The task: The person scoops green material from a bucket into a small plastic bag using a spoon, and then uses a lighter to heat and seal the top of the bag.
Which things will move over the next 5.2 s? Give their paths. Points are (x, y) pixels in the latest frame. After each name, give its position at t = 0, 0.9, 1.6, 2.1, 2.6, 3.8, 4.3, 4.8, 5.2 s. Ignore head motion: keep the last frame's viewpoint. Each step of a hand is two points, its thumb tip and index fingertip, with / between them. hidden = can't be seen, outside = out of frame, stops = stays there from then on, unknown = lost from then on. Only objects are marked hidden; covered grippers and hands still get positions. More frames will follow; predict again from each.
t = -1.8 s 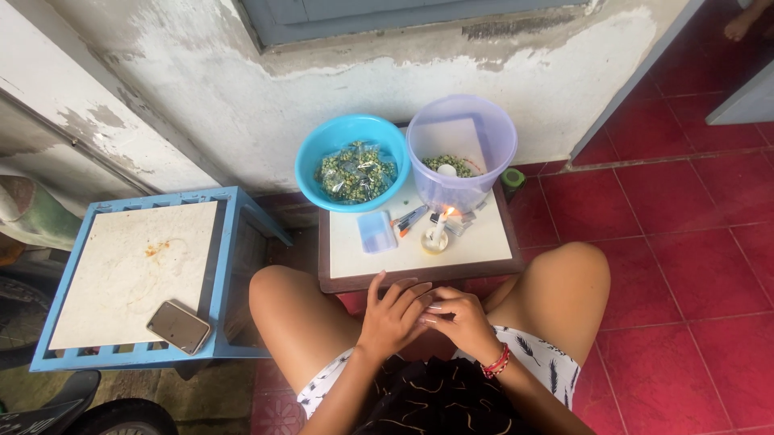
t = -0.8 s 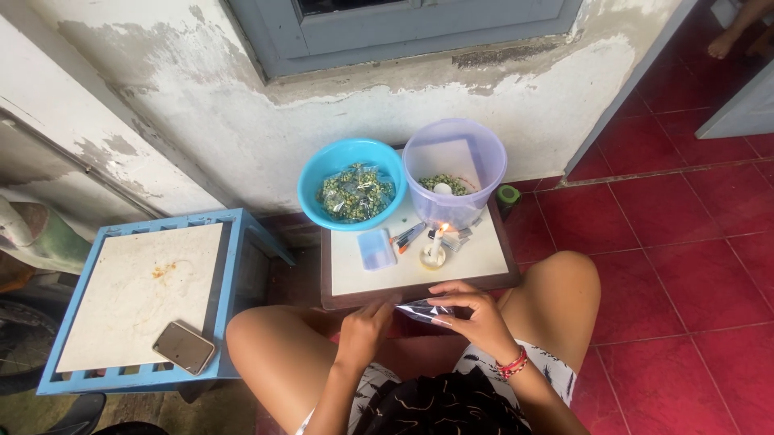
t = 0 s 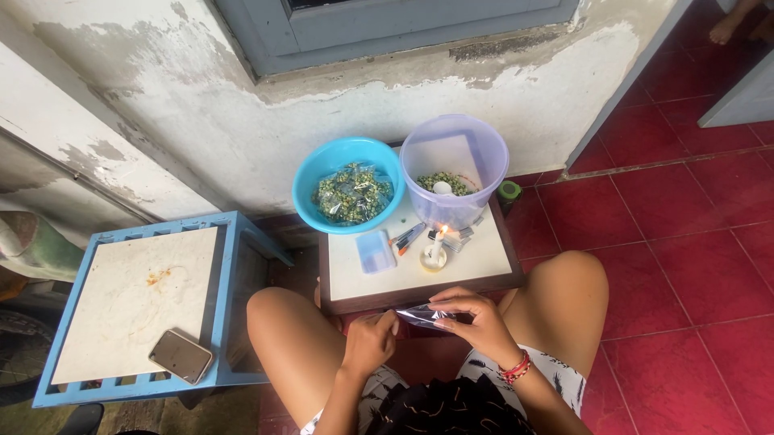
small clear plastic bag: (422, 317) (429, 320) (428, 317) (429, 318) (430, 316) (426, 327) (422, 326) (424, 325) (390, 297)
left hand: (378, 337)/(389, 333) (414, 326)/(405, 328) (419, 325)/(414, 325) (416, 331)/(415, 331) (421, 332)/(391, 315) (414, 324)/(417, 308) (413, 323)/(403, 296) (422, 325)/(414, 307) (404, 298)/(391, 291)
right hand: (436, 321)/(429, 308) (444, 323)/(436, 310) (444, 321)/(436, 308) (443, 320)/(435, 308) (443, 318)/(435, 306) (431, 332)/(419, 319) (430, 331)/(420, 315) (428, 333)/(421, 316) (470, 232)/(464, 238)

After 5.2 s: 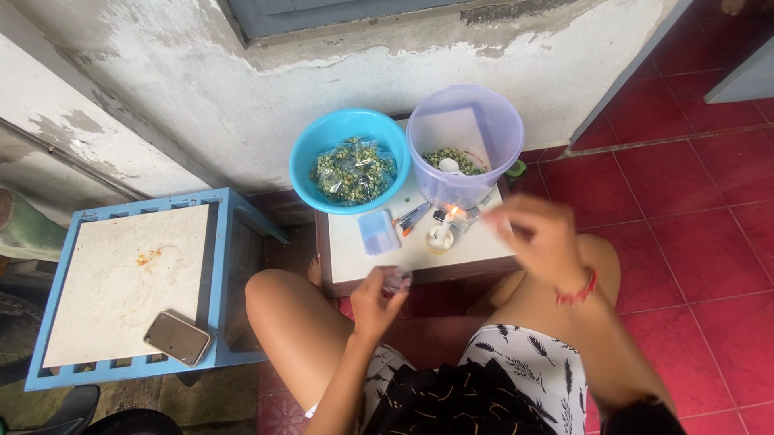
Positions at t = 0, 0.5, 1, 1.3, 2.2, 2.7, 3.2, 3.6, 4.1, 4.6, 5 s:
small clear plastic bag: (397, 282) (395, 265) (388, 232) (389, 211) (383, 199) (383, 202) (384, 205) (382, 208) (383, 197) (393, 171) (388, 170)
white plastic spoon: (450, 168) (451, 167) (450, 167) (450, 167) (452, 157) (448, 166) (445, 169) (440, 162) (447, 154) (451, 138) (456, 134)
left hand: (411, 282)/(397, 276) (406, 271)/(399, 258) (405, 234)/(394, 228) (405, 209)/(394, 204) (400, 200)/(391, 190) (400, 204)/(390, 194) (401, 202)/(393, 198) (401, 203)/(392, 200) (400, 194)/(391, 188) (411, 172)/(403, 164) (405, 169)/(397, 160)
right hand: (490, 218)/(483, 224) (468, 181)/(475, 179) (467, 180)/(473, 181) (471, 180)/(477, 180) (466, 154)/(466, 158) (463, 158)/(467, 162) (454, 166)/(464, 167) (448, 161)/(462, 160) (456, 152)/(470, 152) (467, 140)/(480, 145) (473, 134)/(480, 138)

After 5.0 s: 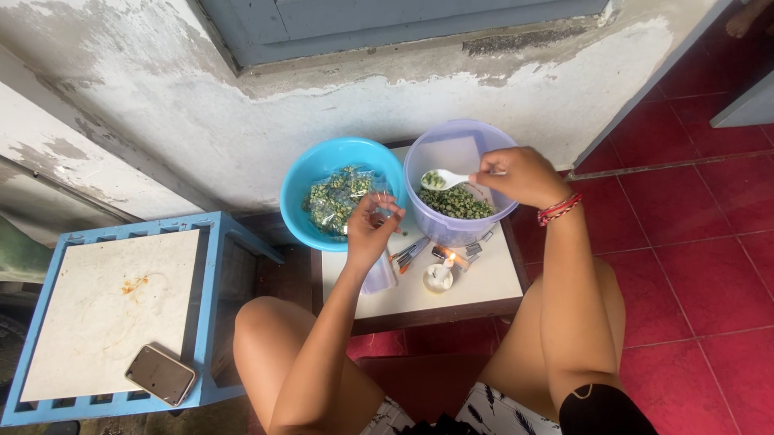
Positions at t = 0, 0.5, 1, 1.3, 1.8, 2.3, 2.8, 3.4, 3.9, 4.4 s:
small clear plastic bag: (383, 211) (390, 214) (392, 215) (393, 216) (394, 218) (396, 217) (400, 217) (399, 216) (398, 213) (392, 208)
white plastic spoon: (456, 179) (474, 163) (478, 165) (477, 169) (464, 171) (455, 183) (451, 186) (447, 179) (438, 168) (469, 136)
left hand: (401, 212)/(393, 202) (407, 216)/(398, 202) (409, 218)/(401, 205) (414, 223)/(403, 204) (411, 225)/(403, 205) (409, 225)/(402, 205) (413, 228)/(405, 207) (412, 226)/(403, 206) (415, 219)/(401, 201) (407, 212)/(402, 203)
right hand: (474, 179)/(482, 183) (498, 167)/(506, 175) (500, 168)/(510, 176) (499, 170)/(508, 178) (488, 172)/(497, 179) (478, 184)/(486, 186) (476, 184)/(472, 178) (474, 172)/(469, 156) (457, 165)/(462, 142) (495, 119)/(502, 119)

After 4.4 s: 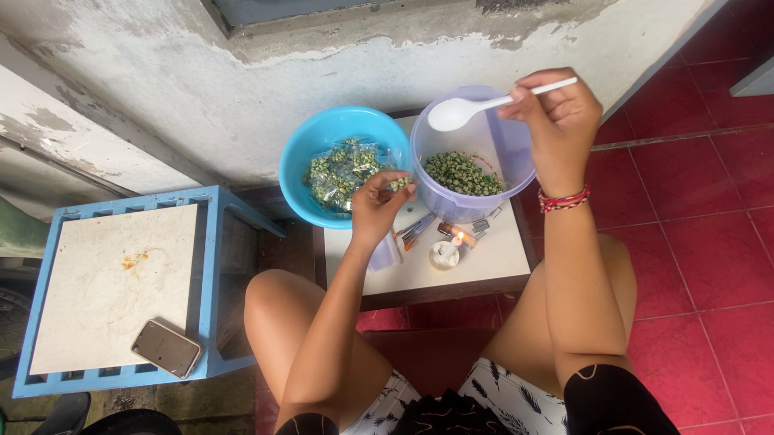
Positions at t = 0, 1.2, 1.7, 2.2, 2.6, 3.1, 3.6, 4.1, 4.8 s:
white plastic spoon: (484, 105) (471, 182) (468, 171) (479, 146) (486, 126) (456, 127) (452, 130) (452, 130) (480, 148)
left hand: (413, 188)/(408, 178) (402, 191)/(400, 183) (405, 192)/(404, 184) (407, 192)/(406, 183) (420, 198)/(415, 185) (424, 200)/(418, 184) (425, 200)/(419, 182) (424, 199)/(417, 182) (405, 183)/(409, 182)
right hand: (514, 86)/(522, 85) (480, 167)/(473, 177) (494, 146)/(483, 150) (523, 120)/(515, 119) (537, 101)/(529, 100) (509, 98)/(499, 98) (506, 109)/(494, 105) (503, 109)/(492, 107) (506, 131)/(492, 133)

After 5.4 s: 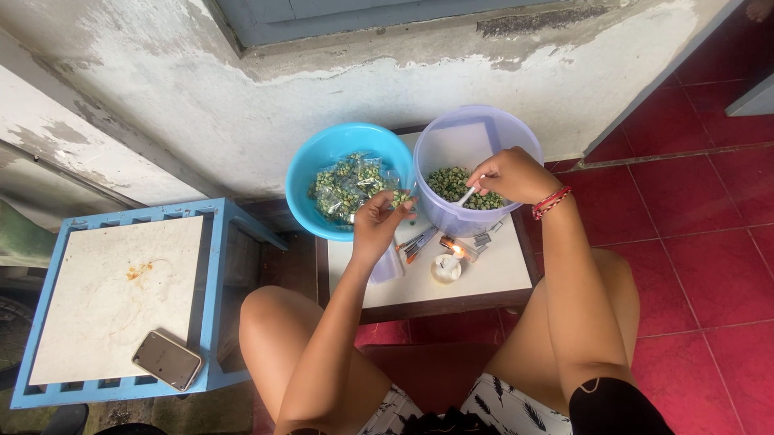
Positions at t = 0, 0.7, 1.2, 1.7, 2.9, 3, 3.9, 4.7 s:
white plastic spoon: (467, 195) (471, 179) (491, 150) (493, 143) (494, 129) stops
left hand: (410, 204)/(407, 201) (406, 198)/(400, 201) (408, 197)/(402, 204) (406, 200)/(404, 204) (401, 199)/(405, 191) (398, 199)/(399, 191) (395, 198)/(401, 185) (396, 197)/(394, 187)
right hand: (484, 183)/(473, 189) (508, 158)/(499, 153) (537, 135)/(532, 131) (540, 130)/(535, 127) (546, 114)/(542, 111) stops

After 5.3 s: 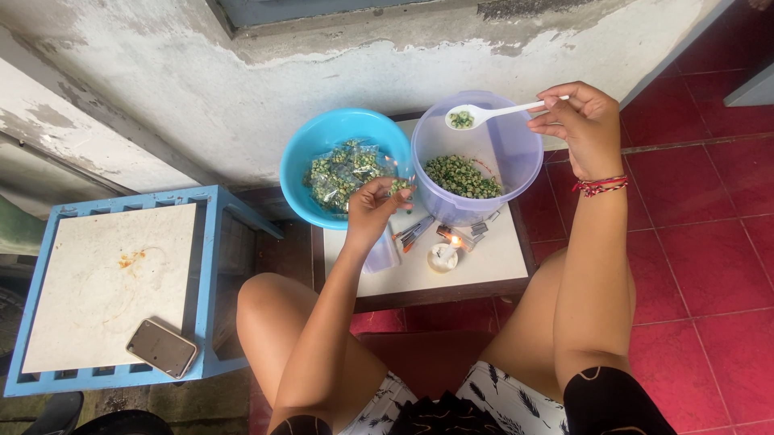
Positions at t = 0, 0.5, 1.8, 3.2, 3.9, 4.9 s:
white plastic spoon: (493, 112) (461, 129) (447, 132) (465, 116) (457, 180) (472, 158)
right hand: (547, 97)/(542, 95) (514, 107)/(509, 103) (503, 114)/(496, 109) (526, 100)/(521, 98) (470, 165)/(465, 174) (514, 138)/(506, 133)

